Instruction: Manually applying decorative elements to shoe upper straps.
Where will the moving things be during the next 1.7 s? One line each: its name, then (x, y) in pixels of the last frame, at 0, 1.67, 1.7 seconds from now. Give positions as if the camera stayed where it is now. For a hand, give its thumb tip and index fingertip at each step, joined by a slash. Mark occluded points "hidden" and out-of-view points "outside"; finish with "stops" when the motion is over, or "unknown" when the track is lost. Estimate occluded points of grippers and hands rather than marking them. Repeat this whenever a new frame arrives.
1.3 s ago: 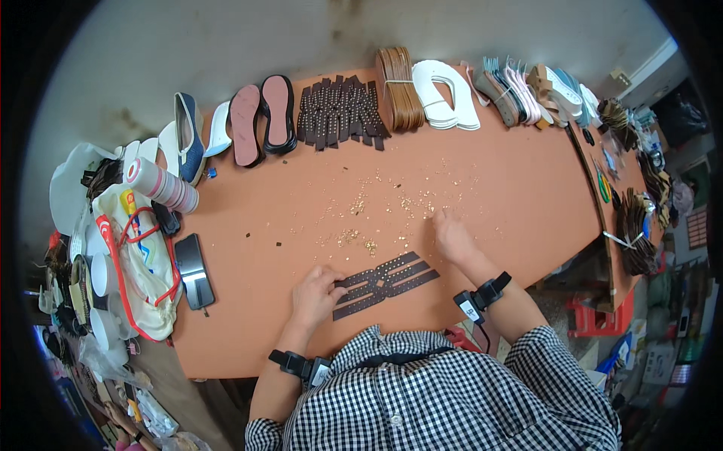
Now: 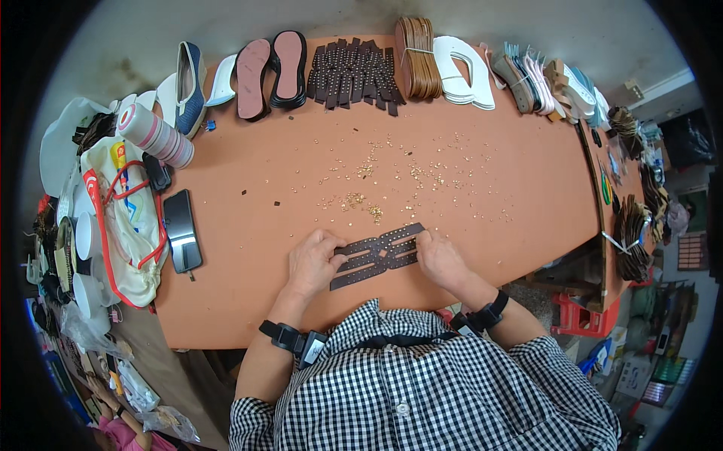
right hand: (422, 246)/(424, 241) (455, 208)/(457, 207) (455, 208)/(457, 207)

